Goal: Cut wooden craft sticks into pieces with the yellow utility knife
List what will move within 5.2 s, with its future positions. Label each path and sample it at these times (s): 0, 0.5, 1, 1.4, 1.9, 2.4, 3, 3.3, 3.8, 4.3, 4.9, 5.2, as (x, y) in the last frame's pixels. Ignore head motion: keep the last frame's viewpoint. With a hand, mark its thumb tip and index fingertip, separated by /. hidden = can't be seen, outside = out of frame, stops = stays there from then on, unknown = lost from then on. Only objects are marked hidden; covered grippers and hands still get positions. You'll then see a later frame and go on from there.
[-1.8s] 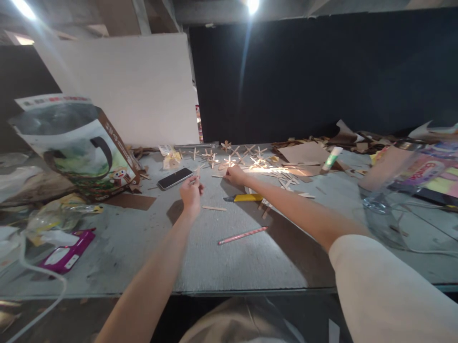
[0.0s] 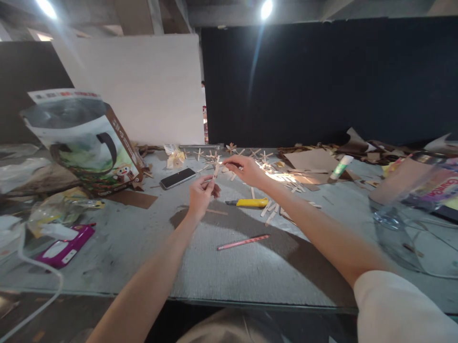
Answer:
yellow utility knife: (249, 202) (249, 202) (249, 202) (249, 202) (254, 195) (259, 187) (258, 197) (253, 197) (250, 208) stops
wooden craft stick: (215, 171) (215, 173) (217, 172) (217, 173) (218, 173) (233, 182) (239, 203) (241, 206) (238, 205) stops
wooden craft stick: (220, 164) (220, 164) (221, 165) (227, 169) (237, 195) stops
left hand: (218, 178)/(215, 179) (217, 177)/(215, 178) (221, 178)/(217, 178) (222, 178)/(219, 181) (227, 179)/(220, 181) (244, 190)/(239, 195) (240, 203)/(241, 206) (236, 206)/(239, 209) stops
right hand: (227, 165)/(221, 166) (226, 168)/(220, 168) (225, 167)/(223, 168) (235, 169)/(233, 172) (243, 209)/(243, 207) (246, 196)/(248, 197) (251, 203)/(255, 206) (256, 201)/(254, 201) (254, 215)/(248, 209) (252, 214)/(245, 205) stops

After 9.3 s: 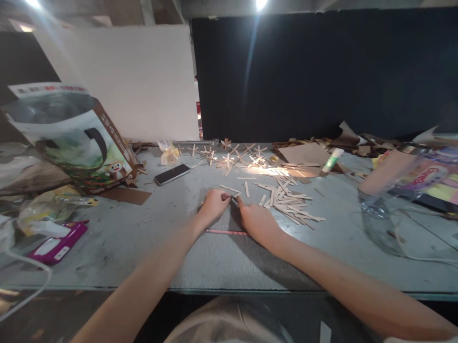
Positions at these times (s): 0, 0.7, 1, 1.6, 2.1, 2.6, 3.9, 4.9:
yellow utility knife: (235, 200) (235, 199) (235, 199) (241, 193) (250, 189) (254, 186) (249, 191) (251, 188)
wooden craft stick: hidden hidden hidden (229, 195) (235, 193) (237, 193) (235, 179) (231, 188)
left hand: (229, 199)/(232, 203) (230, 199)/(234, 201) (230, 199)/(233, 201) (230, 195)/(231, 196) (232, 195)/(233, 196) (233, 196)/(234, 197) (243, 188)/(242, 197) (243, 189)/(233, 187)
right hand: (246, 212)/(238, 197) (246, 209)/(239, 199) (246, 210)/(240, 200) (248, 206)/(243, 190) (246, 191)/(249, 190) (246, 190)/(253, 197) (243, 196)/(248, 202) (242, 194)/(244, 195)

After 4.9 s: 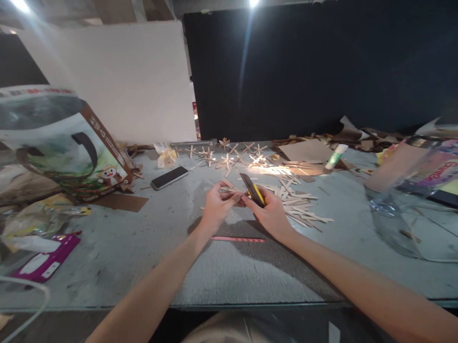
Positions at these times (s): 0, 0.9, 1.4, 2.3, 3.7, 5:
yellow utility knife: (253, 191) (248, 196) (239, 203) (238, 205) (234, 203) (234, 203)
wooden craft stick: (232, 191) (235, 201) (228, 202) (228, 202) hidden hidden
left hand: (245, 193)/(234, 190) (231, 203)/(231, 206) (229, 203)/(231, 207) stops
right hand: (244, 197)/(247, 198) (251, 202)/(248, 194) (246, 210)/(237, 201) (246, 211)/(237, 201) (244, 214)/(236, 200) (244, 217)/(237, 199)

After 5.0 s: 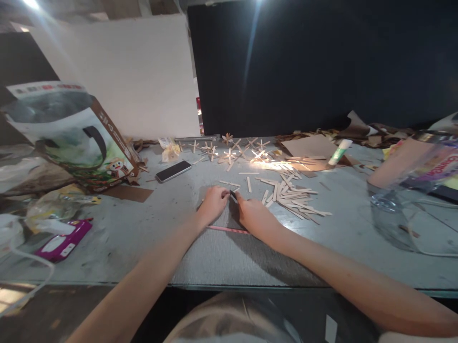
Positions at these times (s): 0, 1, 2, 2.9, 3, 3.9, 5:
yellow utility knife: (234, 195) (235, 196) (252, 181) (248, 183) (249, 183) (251, 180) (236, 196)
wooden craft stick: hidden hidden (235, 187) (229, 177) (232, 183) (237, 194) (228, 193)
left hand: (228, 196)/(231, 199) (228, 196)/(232, 199) (231, 185)/(234, 188) (240, 183)/(233, 185) (243, 188)/(236, 184) (238, 193)/(241, 196) (228, 195)/(230, 198)
right hand: (243, 209)/(237, 192) (245, 210)/(237, 191) (244, 186)/(252, 197) (242, 187)/(249, 194) (242, 187)/(248, 193) (243, 184)/(250, 193) (244, 205)/(235, 192)

